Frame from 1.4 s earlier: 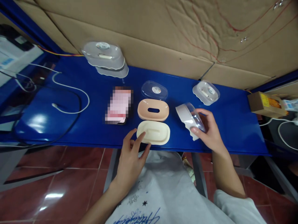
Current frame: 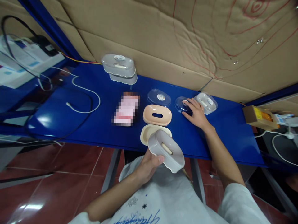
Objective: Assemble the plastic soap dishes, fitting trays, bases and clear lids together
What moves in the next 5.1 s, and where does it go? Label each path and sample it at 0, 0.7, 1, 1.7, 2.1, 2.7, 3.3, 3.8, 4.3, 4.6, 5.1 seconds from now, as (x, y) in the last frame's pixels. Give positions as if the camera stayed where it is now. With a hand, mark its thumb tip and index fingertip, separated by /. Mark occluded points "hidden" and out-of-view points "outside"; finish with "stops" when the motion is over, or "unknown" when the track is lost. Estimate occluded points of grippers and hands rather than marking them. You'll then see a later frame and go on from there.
cream soap tray: (150, 133) (150, 133) (150, 133) (157, 135) (157, 123) (161, 122) stops
gray soap dish base: (166, 151) (180, 141) (185, 122) (186, 108) stops
clear lid with sticker: (184, 105) (184, 94) stops
cream soap tray: (167, 149) (178, 153) (182, 154) (185, 138) (183, 124) stops
gray soap dish base: (205, 104) (205, 104) (205, 104) (205, 104) (205, 104) (206, 102) (175, 137) (176, 144) (174, 138) (199, 130) (208, 119)
clear lid with sticker: (208, 101) (208, 101) (208, 101) (208, 101) (208, 101) (210, 101) (202, 106) (204, 103) stops
cream soap tray: (204, 104) (204, 104) (204, 104) (204, 104) (204, 104) (191, 119) (175, 136) (177, 144) (175, 139) (174, 143) (176, 144)
left hand: (163, 158)/(166, 139) (179, 163)/(166, 131) (182, 174)/(169, 136) (171, 155)/(178, 146) (166, 137)/(173, 127) (176, 149)/(183, 139) (176, 150)/(172, 131) (176, 162)/(172, 128) (177, 153)/(170, 125) (180, 159)/(170, 125) (179, 162)/(172, 128)
right hand: (183, 113)/(184, 103) (188, 154)/(181, 129) (185, 131)/(185, 118) (185, 151)/(182, 138) (180, 136)/(178, 124) (204, 106)/(213, 98) (204, 120)/(204, 102) (202, 108)/(205, 100) (174, 158)/(175, 129) (202, 142)/(200, 123) (205, 127)/(208, 115)

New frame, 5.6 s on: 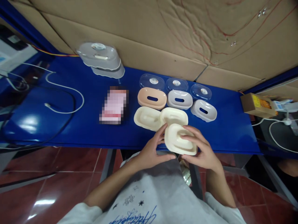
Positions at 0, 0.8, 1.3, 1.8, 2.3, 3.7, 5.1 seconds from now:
peach soap dish base: (152, 98) (152, 98) (152, 98) (152, 98) (147, 106) (145, 125) (146, 126)
clear lid with sticker: (152, 82) (152, 82) (152, 82) (152, 82) (152, 82) (148, 82) (143, 124)
cream soap tray: (148, 118) (148, 118) (148, 118) (133, 129) (138, 127) (141, 126) (143, 127)
cream soap tray: (174, 117) (174, 117) (179, 123) (179, 126) stops
cream soap tray: (180, 139) (205, 127) (208, 128) stops
left hand: (174, 156)/(167, 124) (165, 139)/(173, 135) (151, 148)/(155, 139) (129, 139)/(141, 129) (131, 126)/(143, 119) (137, 127)/(145, 117) (130, 122)/(148, 117)
right hand: (181, 154)/(180, 137) (197, 135)/(195, 127) (179, 136)/(176, 128) (148, 141)/(142, 137) (154, 117)/(147, 111) (149, 94)/(148, 81) (150, 141)/(141, 123)

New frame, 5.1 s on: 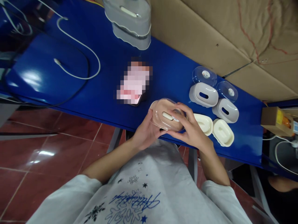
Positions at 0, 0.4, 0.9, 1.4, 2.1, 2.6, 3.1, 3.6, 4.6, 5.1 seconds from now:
peach soap dish base: (166, 115) (165, 115) (164, 115) (165, 115) (164, 116) (163, 117) (163, 119) (171, 123) (171, 111) (177, 78)
clear lid with sticker: (168, 114) (168, 114) (168, 116) (170, 116) (170, 119) (172, 120) (175, 123) (182, 124) (179, 113) (180, 72)
cream soap tray: (167, 116) (166, 116) (167, 116) (168, 117) (168, 118) (168, 119) (168, 121) (170, 119) (174, 114) (178, 79)
left hand: (152, 107)/(169, 107) (150, 106)/(170, 106) (149, 106)/(170, 106) (152, 108)/(171, 108) (160, 122)/(171, 113) (173, 134)/(173, 109) (172, 141)/(172, 110) (169, 143)/(168, 115) (168, 130)/(166, 109) (167, 129)/(164, 110)
right hand: (168, 132)/(167, 112) (164, 133)/(165, 112) (165, 132)/(162, 118) (165, 133)/(167, 115) (165, 134)/(169, 115) (165, 136)/(176, 114) (165, 137)/(179, 106) (172, 150)/(187, 109) (168, 130)/(184, 102) (175, 95)/(185, 68)

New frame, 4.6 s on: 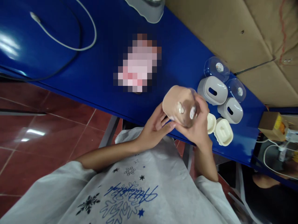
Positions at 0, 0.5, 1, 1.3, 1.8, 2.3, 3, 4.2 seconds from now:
peach soap dish base: (177, 105) (190, 66) stops
clear lid with sticker: (186, 108) (194, 59) stops
cream soap tray: (180, 108) (190, 68) stops
gray soap dish base: (213, 91) (213, 91) (213, 91) (213, 91) (187, 114) (183, 117) (186, 118) (179, 116)
clear lid with sticker: (217, 68) (217, 68) (217, 68) (217, 68) (217, 68) (217, 68) (216, 99) (184, 115)
cream soap tray: (211, 123) (211, 123) (205, 123) (185, 117) (174, 107) (185, 117) (188, 118) (182, 116)
left hand: (175, 127)/(174, 102) (173, 125)/(172, 102) (174, 122)/(178, 112) (176, 115)/(183, 111) (175, 104)/(185, 107) (179, 116)/(181, 105) (176, 108)/(185, 108) (170, 102)/(186, 105)
right hand: (171, 125)/(195, 97) (185, 87)/(204, 55) (192, 135)/(191, 127) (200, 118)/(200, 103) (187, 129)/(186, 116) (210, 99)/(214, 81) (199, 109)/(210, 84) (174, 131)/(180, 98)

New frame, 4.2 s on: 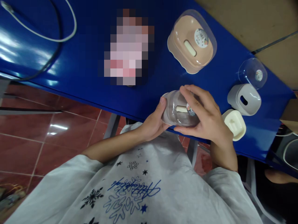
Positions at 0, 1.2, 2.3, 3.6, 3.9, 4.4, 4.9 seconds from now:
gray soap dish base: (178, 110) (195, 101) (233, 60) stops
clear lid with sticker: (184, 108) (201, 99) (242, 52) stops
cream soap tray: (182, 110) (198, 102) (233, 60) stops
gray soap dish base: (244, 100) (244, 100) (244, 100) (183, 106) (182, 105) (184, 108) (184, 109)
clear lid with sticker: (253, 73) (253, 73) (253, 73) (253, 73) (253, 73) (253, 73) (244, 93)
cream soap tray: (235, 124) (235, 124) (209, 115) (186, 107) (184, 106) (185, 108) (186, 110)
left hand: (166, 93)/(186, 96) (172, 100)/(182, 93) (183, 110)/(190, 108) (175, 104)/(182, 95) (174, 100)/(182, 95) (174, 103)/(181, 91) (175, 104)/(179, 91)
right hand: (173, 126)/(177, 87) (191, 117)/(197, 85) (195, 132)/(193, 120) (183, 122)/(184, 112) (179, 124)/(179, 112) (234, 93)/(249, 78) (232, 94)/(257, 79)

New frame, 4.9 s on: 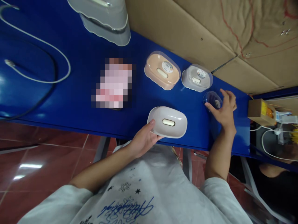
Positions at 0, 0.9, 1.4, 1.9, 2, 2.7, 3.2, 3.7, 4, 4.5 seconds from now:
peach soap dish base: (162, 72) (162, 72) (162, 72) (162, 72) (162, 72) (159, 107) (159, 117) (159, 117) (162, 119) (158, 114)
clear lid with sticker: (164, 66) (164, 66) (164, 66) (164, 66) (164, 66) (161, 99) (160, 114) (166, 94) (161, 84) (162, 80)
cream soap tray: (162, 73) (162, 73) (162, 73) (162, 73) (162, 73) (160, 108) (158, 117) (160, 118) (162, 119) (158, 116)
gray soap dish base: (168, 122) (165, 123) (177, 124) (218, 103) stops
clear lid with sticker: (213, 101) (167, 122) (181, 123) (222, 101) stops
cream soap tray: (169, 123) (168, 123) (182, 124) (217, 104) stops
left hand: (157, 120)/(160, 108) (158, 119)/(170, 114) (160, 122)/(170, 115) (162, 126)/(171, 119) (163, 127)/(171, 120) (139, 108)/(158, 105) (138, 108)/(157, 103) (139, 108)/(155, 107) (140, 112)/(157, 114) (136, 110)/(156, 112)
right hand: (205, 103)/(218, 90) (158, 136)/(165, 112) (172, 134)/(179, 112) (184, 119)/(188, 101) (177, 115)/(175, 99) (165, 121)/(168, 96) (164, 138)/(166, 108) (169, 113)/(170, 91) (161, 96)/(158, 82) (161, 134)/(156, 112)

